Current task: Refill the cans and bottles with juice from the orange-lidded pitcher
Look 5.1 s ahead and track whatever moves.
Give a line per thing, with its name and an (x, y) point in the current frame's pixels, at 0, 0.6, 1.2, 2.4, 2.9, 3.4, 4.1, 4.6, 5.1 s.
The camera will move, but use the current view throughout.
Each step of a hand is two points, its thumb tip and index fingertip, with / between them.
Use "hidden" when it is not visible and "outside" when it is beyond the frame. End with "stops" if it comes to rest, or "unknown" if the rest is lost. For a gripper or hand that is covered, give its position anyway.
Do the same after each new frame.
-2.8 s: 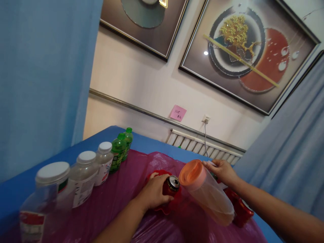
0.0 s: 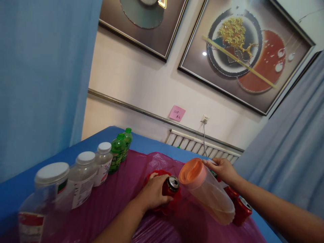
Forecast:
clear pitcher with orange lid: (208, 191) (207, 191) (207, 191) (208, 191) (208, 191) (201, 193) (205, 197) (212, 203) (211, 196)
left hand: (172, 202)/(173, 184) (172, 203)/(174, 184) (172, 203)/(173, 183) (172, 202)/(174, 180) (172, 203)/(174, 182) (172, 201)/(173, 179) (169, 193)/(168, 173) (168, 192)/(169, 174) (169, 195)/(170, 175)
right hand: (202, 160)/(216, 169) (202, 161)/(215, 170) (203, 160)/(216, 170) (202, 160)/(216, 170) (202, 160)/(216, 170) (207, 167)/(215, 178) (224, 189)/(219, 193) (237, 205)/(230, 208) (222, 171)/(227, 185)

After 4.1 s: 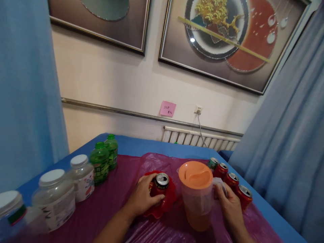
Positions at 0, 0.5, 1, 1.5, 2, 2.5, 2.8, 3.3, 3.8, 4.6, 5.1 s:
clear pitcher with orange lid: (197, 196) (206, 201) (201, 195) (199, 184) (195, 185) (195, 185) (195, 186) (196, 188) (196, 188) stops
left hand: (160, 197)/(159, 176) (159, 197)/(159, 177) (161, 199)/(161, 178) (162, 201)/(163, 179) (163, 203)/(163, 180) stops
right hand: (215, 186)/(213, 189) (230, 201)/(224, 203) (212, 166)/(219, 180) (200, 157)/(210, 167) (193, 157)/(206, 166) (194, 157)/(207, 167) (194, 158)/(207, 168) (194, 160)/(206, 170) (194, 159)/(206, 169) (196, 160)/(206, 171) (195, 161)/(203, 171)

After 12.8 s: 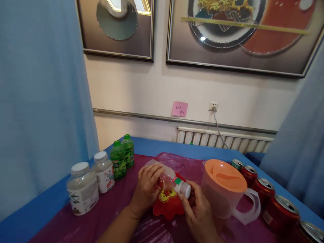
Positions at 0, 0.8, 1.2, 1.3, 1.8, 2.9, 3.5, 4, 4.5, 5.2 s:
white bottle cap: (185, 190) (183, 191) (185, 192) (185, 192) (183, 191) (185, 191) (185, 191) (187, 192) (188, 200) (184, 237)
left hand: (158, 181)/(165, 170) (161, 182)/(166, 169) (160, 182)/(167, 170) (161, 182)/(167, 169) (161, 182)/(166, 168) (162, 181)/(166, 168) (161, 181)/(166, 169) (162, 182)/(165, 167) (164, 181)/(159, 164) (166, 181)/(161, 168)
right hand: (182, 195)/(186, 183) (184, 200)/(184, 182) (184, 200)/(186, 182) (184, 200)/(186, 182) (186, 199)/(183, 184) (185, 200)/(188, 182) (185, 200)/(187, 181) (186, 200)/(189, 183) (186, 205)/(190, 191) outside/(186, 237)

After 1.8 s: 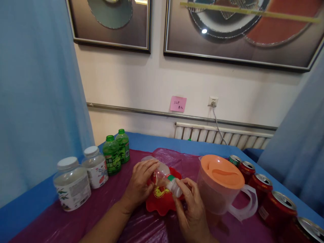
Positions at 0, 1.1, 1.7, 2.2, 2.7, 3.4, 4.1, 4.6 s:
clear pitcher with orange lid: (219, 187) (219, 187) (219, 187) (219, 187) (219, 187) (219, 187) (219, 187) (211, 184)
white bottle cap: (177, 188) (178, 188) (179, 188) (180, 189) (181, 198) (176, 235) (187, 232) (187, 232)
left hand: (154, 178)/(160, 165) (155, 177)/(160, 164) (155, 178)/(160, 165) (155, 178)/(159, 164) (157, 178)/(153, 161) (160, 178)/(155, 165) (161, 179)/(158, 164) (162, 182)/(160, 166)
right hand: (179, 197)/(176, 181) (178, 198)/(182, 179) (178, 198)/(181, 178) (179, 198)/(183, 180) (179, 203)/(183, 189) outside/(179, 235) (248, 212)/(256, 204) (243, 180)/(243, 196)

